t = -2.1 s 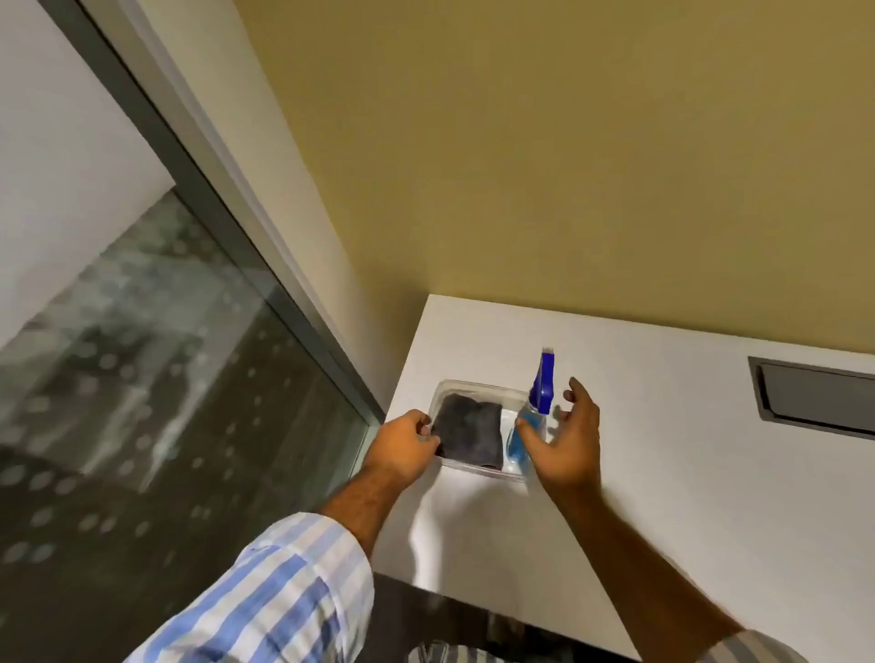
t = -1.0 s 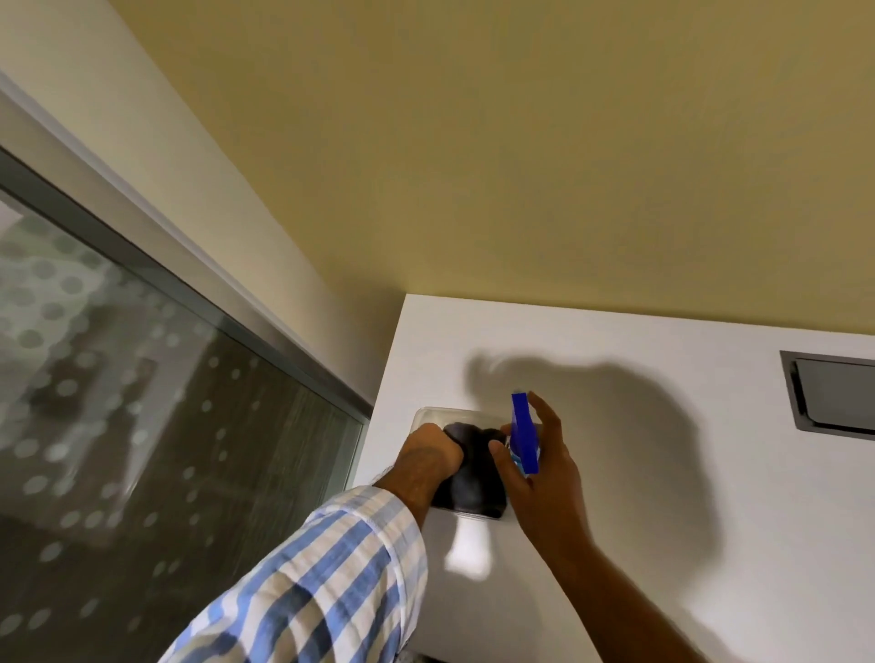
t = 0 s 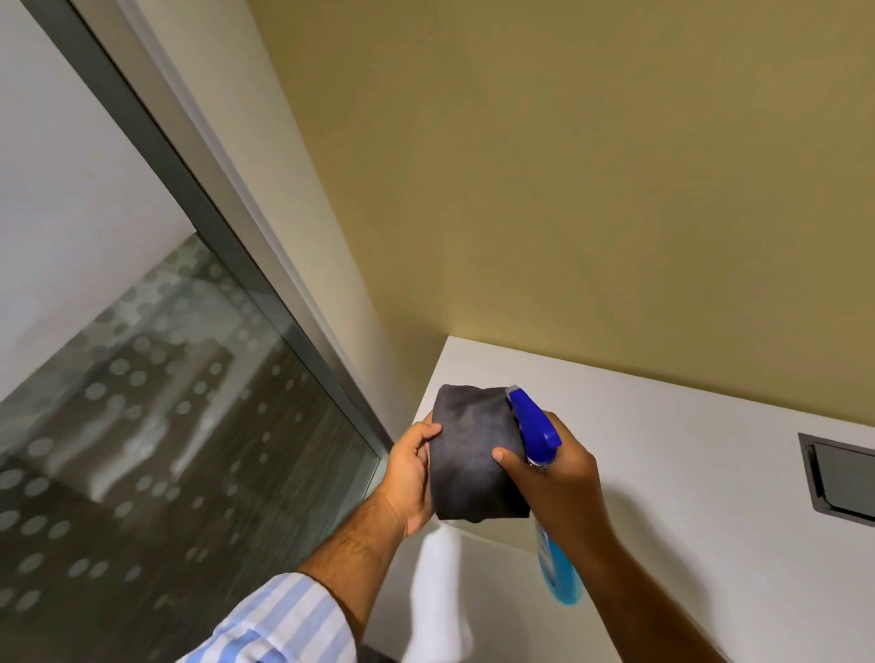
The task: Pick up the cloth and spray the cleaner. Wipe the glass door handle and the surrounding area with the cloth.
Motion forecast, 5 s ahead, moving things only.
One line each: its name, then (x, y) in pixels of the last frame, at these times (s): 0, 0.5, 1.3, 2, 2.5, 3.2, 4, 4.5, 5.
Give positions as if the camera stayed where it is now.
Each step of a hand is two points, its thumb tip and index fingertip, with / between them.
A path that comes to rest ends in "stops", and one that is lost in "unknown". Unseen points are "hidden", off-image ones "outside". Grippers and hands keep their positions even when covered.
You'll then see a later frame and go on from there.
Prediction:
dark grey cloth: (477, 452) (475, 458) (461, 450) (459, 445) (461, 439) (464, 441) (422, 451) (353, 484) (281, 532)
blue-topped spray bottle: (547, 492) (535, 489) (559, 556) (548, 567) (547, 559) (559, 540) (549, 464) (540, 476) (533, 485)
left hand: (439, 422)/(466, 420) (454, 431)/(480, 447) (411, 415)/(469, 422) (424, 417)/(474, 424) (424, 414)/(475, 423) (426, 411)/(471, 419) (369, 425)/(414, 423) (287, 469)/(346, 449) (206, 529)/(281, 495)
right hand: (497, 449)/(518, 426) (488, 454)/(503, 413) (512, 455)/(503, 477) (484, 461)/(493, 499) (481, 458)/(499, 488) (493, 440)/(506, 464) (543, 413)/(541, 386) (524, 454)/(543, 422) (513, 481)/(571, 440)

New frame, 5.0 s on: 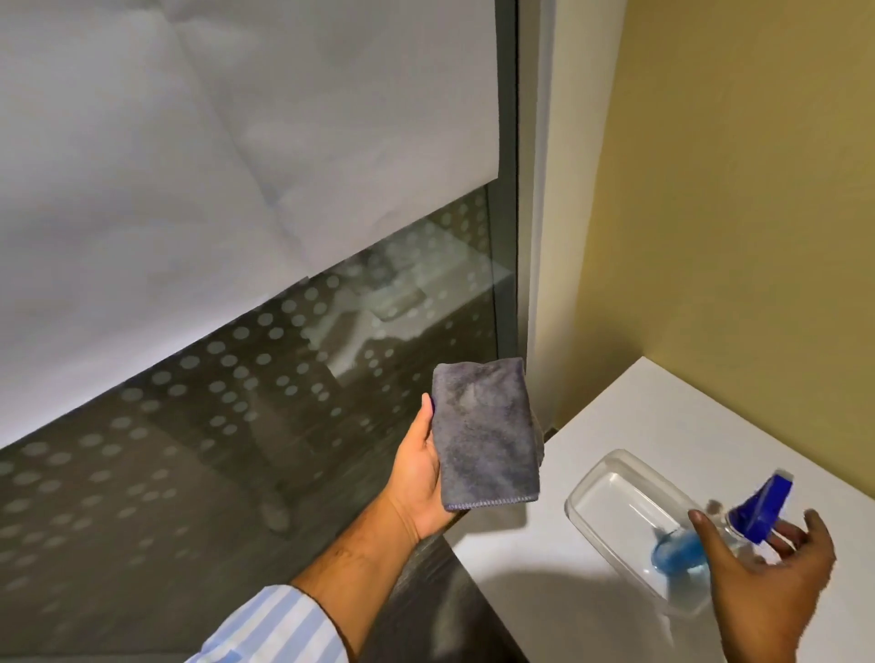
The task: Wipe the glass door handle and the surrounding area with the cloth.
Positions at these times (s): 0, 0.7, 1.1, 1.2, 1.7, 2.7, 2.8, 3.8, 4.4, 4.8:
dark grey cloth: (485, 433) (43, 653) outside outside outside outside outside outside outside outside
left hand: (434, 401)/(485, 408) outside/(83, 592) outside outside outside outside outside outside outside outside
right hand: (695, 517)/(793, 515) (69, 624)/(44, 624) outside outside outside outside outside outside outside outside

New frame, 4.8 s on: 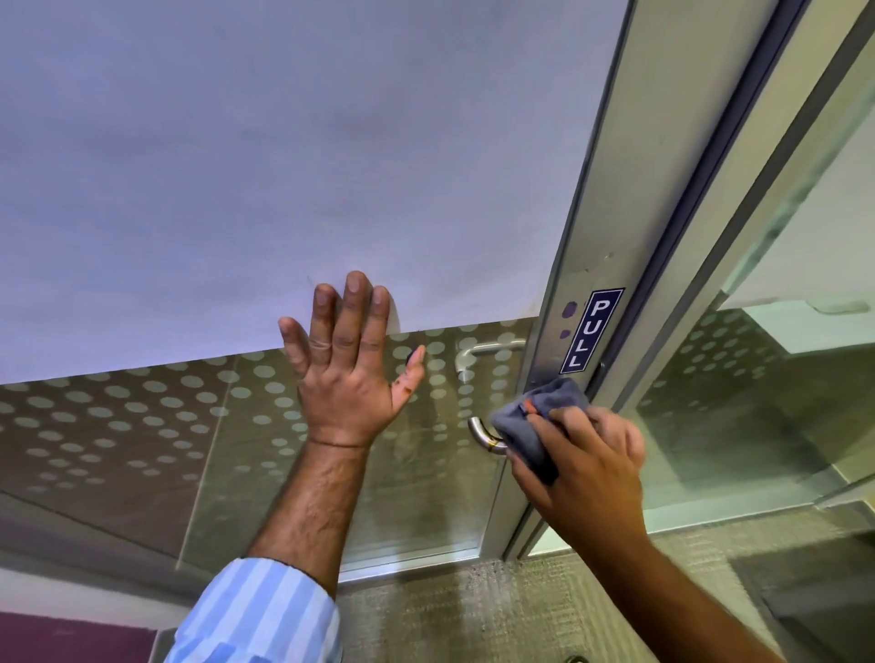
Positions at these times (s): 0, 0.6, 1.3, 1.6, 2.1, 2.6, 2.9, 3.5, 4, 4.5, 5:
dark grey cloth: (536, 421) (508, 423) (503, 417) (488, 414) (475, 432) (636, 443) (577, 418) (532, 459) (620, 451) (651, 404) (627, 319)
right hand: (515, 459)/(538, 417) (487, 465)/(500, 418) (503, 461)/(478, 423) (493, 440)/(478, 392) (503, 491)/(472, 441) (664, 473)/(645, 435) (588, 453)/(587, 402) (548, 518)/(530, 458) (648, 435)/(609, 413) (652, 410)/(652, 360) (622, 361)/(654, 297)

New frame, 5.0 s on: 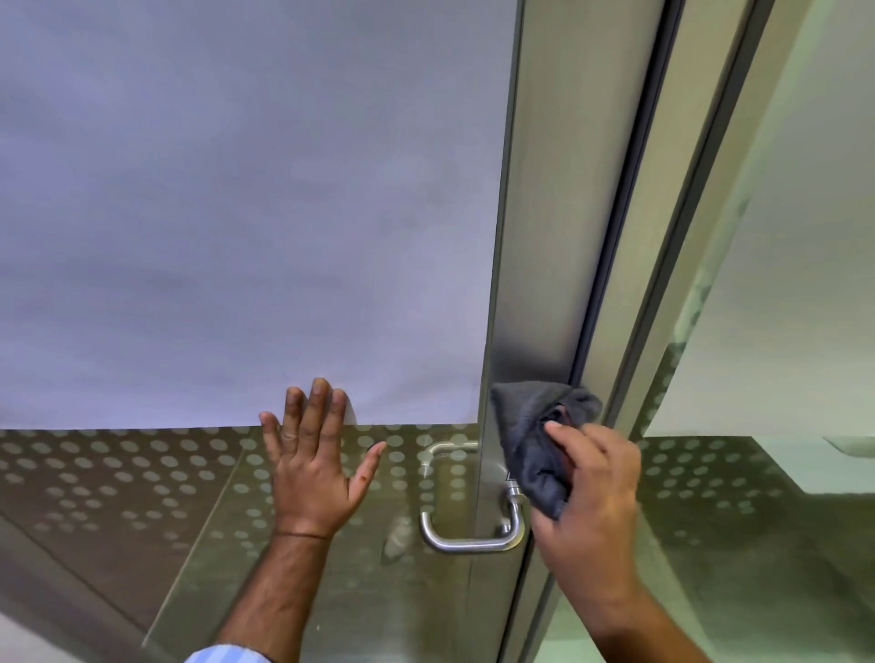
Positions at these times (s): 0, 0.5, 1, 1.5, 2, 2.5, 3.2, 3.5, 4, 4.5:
dark grey cloth: (539, 435) (487, 431) (479, 496) (508, 415) (488, 475) (525, 553) (482, 487) (487, 520) (566, 571) (500, 542)
right hand: (537, 473)/(556, 419) (502, 489)/(490, 429) (511, 534)/(485, 500) (519, 460)/(525, 391) (509, 548)/(473, 464) (531, 540)/(506, 522) (500, 522)/(462, 500) (503, 541)/(474, 532) (576, 572)/(564, 534) (472, 597)/(477, 514)

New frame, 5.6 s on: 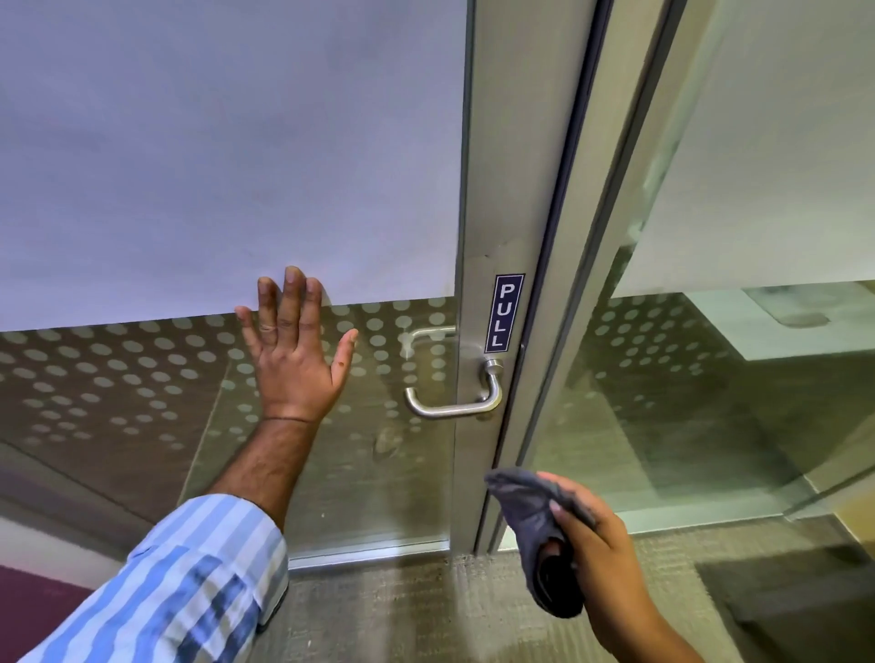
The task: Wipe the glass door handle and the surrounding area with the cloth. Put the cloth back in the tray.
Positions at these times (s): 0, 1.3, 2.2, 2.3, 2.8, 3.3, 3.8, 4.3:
dark grey cloth: (540, 530) outside outside outside outside outside outside outside
left hand: (349, 326)/(299, 275) (680, 610)/(672, 564) outside outside outside outside outside outside
right hand: (556, 510)/(536, 487) outside/(825, 661) outside outside outside outside outside outside

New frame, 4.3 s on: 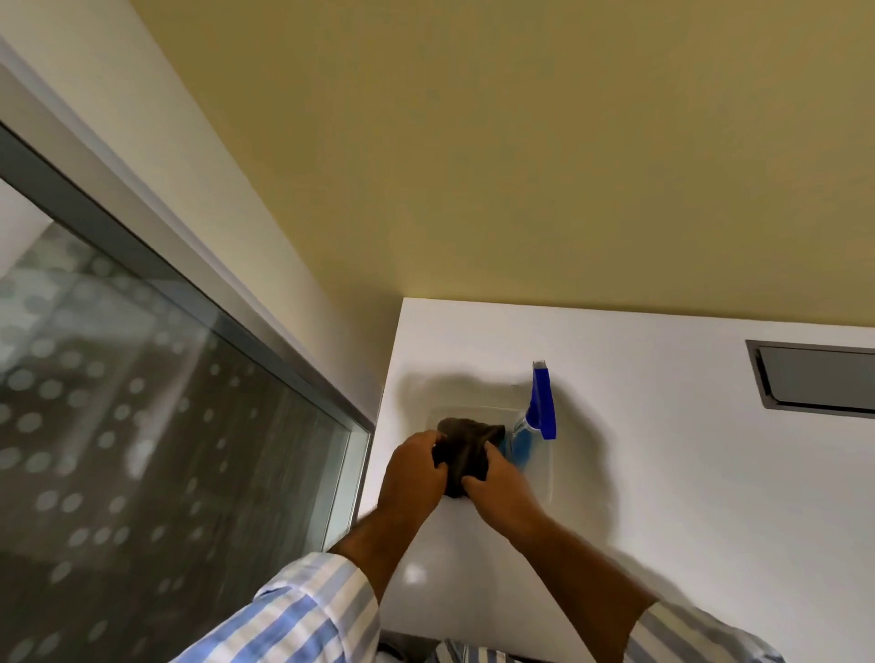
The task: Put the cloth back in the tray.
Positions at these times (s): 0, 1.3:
left hand: (448, 457)/(440, 438) (456, 484)/(454, 453)
right hand: (466, 481)/(473, 453) (472, 511)/(478, 483)

